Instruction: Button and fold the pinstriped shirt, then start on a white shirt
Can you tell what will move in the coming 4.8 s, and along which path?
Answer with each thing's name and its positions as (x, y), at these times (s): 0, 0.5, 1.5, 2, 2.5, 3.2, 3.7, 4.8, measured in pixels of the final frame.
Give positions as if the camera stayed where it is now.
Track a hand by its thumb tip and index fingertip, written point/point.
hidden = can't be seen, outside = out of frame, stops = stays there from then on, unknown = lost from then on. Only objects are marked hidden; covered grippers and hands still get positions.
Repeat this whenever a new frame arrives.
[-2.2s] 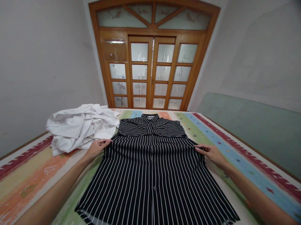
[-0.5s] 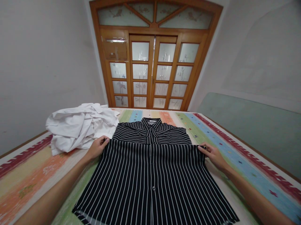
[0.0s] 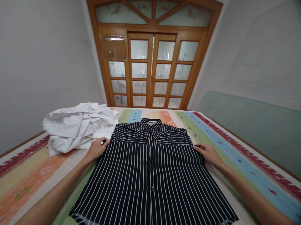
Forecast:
black pinstriped shirt: (150, 162) (151, 163) (151, 162) (152, 163) (151, 165) (151, 164) (151, 154) (152, 164)
left hand: (110, 141)/(110, 143) (111, 143)/(109, 145) (120, 153)/(121, 143) (110, 149)/(108, 142) (107, 152)/(103, 148) (107, 144)/(106, 138) (115, 136)/(112, 133) (109, 153)/(109, 141)
right hand: (193, 145)/(193, 150) (191, 148)/(194, 151) (181, 154)/(179, 145) (192, 154)/(192, 147) unknown

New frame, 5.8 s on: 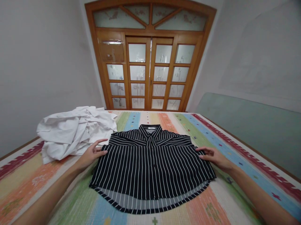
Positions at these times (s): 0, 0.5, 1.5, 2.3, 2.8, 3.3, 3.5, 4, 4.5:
black pinstriped shirt: (151, 162) (151, 153) (151, 151) (151, 153) (151, 152) (151, 154) stops
left hand: (108, 151)/(108, 140) (111, 146)/(107, 138) (115, 136)/(114, 133) (105, 157)/(102, 159) (103, 160)/(97, 164) (98, 168)/(90, 175) (95, 174)/(90, 181) (95, 174)/(87, 178) (117, 170)/(120, 162)
right hand: (199, 156)/(195, 151) (194, 153)/(191, 148) (191, 143)/(190, 142) (199, 160)/(205, 164) (205, 166)/(211, 170) (209, 174)/(216, 179) (212, 178)/(218, 184) (211, 177)/(214, 178) (187, 168)/(181, 164)

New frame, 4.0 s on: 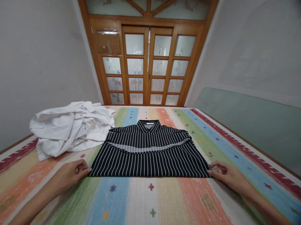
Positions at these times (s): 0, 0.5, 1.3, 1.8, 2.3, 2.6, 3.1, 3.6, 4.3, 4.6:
left hand: (93, 170)/(85, 173) (115, 165)/(118, 157) (120, 154)/(123, 147) (122, 149)/(124, 145) (126, 137)/(127, 133) (127, 138)/(126, 139) (130, 137)/(130, 134) (140, 130)/(133, 128) (145, 132)/(143, 125) (141, 132)/(139, 126)
right hand: (207, 170)/(210, 170) (185, 162)/(178, 158) (175, 154)/(171, 148) (172, 151)/(170, 147) (169, 140)/(168, 131) (169, 136)/(167, 128) (168, 131)/(170, 127) (170, 127)/(177, 123) (163, 131)/(162, 127) (166, 132)/(166, 127)

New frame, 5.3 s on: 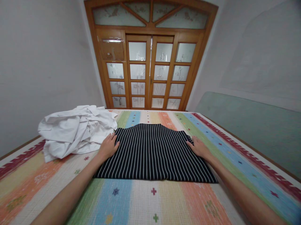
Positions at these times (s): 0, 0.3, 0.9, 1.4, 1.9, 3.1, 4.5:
left hand: (118, 141)/(117, 136) (105, 151)/(102, 155) (108, 155)/(103, 157) (102, 166)/(101, 160) (100, 173)/(100, 163) (146, 139)/(142, 133) (131, 140)/(128, 135)
right hand: (188, 142)/(191, 138) (198, 156)/(201, 161) (203, 163)/(205, 164) (208, 171)/(210, 166) (212, 179)/(213, 172) (151, 136)/(154, 131) (176, 136)/(179, 133)

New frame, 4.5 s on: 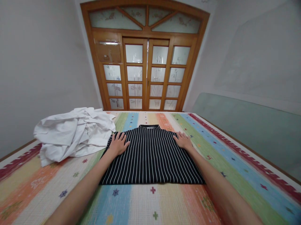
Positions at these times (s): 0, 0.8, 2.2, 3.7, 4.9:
black pinstriped shirt: (150, 155) (150, 154) (160, 152) (154, 156) (154, 157)
left hand: (129, 142)/(126, 136) (167, 176)/(162, 158) (156, 159)/(155, 149) (141, 153)/(143, 140) (134, 142)/(132, 136)
right hand: (174, 136)/(177, 133) (143, 132)/(145, 127) (158, 132)/(162, 127) (163, 140)/(161, 136) (173, 143)/(170, 138)

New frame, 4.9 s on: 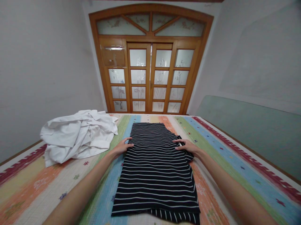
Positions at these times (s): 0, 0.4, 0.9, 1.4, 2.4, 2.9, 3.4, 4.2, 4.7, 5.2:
black pinstriped shirt: (155, 161) (156, 161) (155, 161) (155, 162) (155, 162) (153, 163) (151, 157) (147, 167) stops
left hand: (135, 145)/(133, 139) (135, 144)/(134, 140) (133, 143)/(132, 140) (133, 143)/(131, 140) (129, 143)/(129, 142) (129, 140)/(127, 139) (120, 133)/(117, 131) (124, 141)/(123, 138) (151, 199)/(158, 179) (144, 171)/(143, 173)
right hand: (175, 148)/(172, 142) (176, 145)/(175, 139) (177, 144)/(176, 139) (179, 147)/(177, 141) (179, 141)/(179, 141) (181, 136)/(181, 137) (192, 128)/(193, 127) (176, 138)/(175, 137) (173, 152)/(169, 145) (173, 145)/(170, 140)

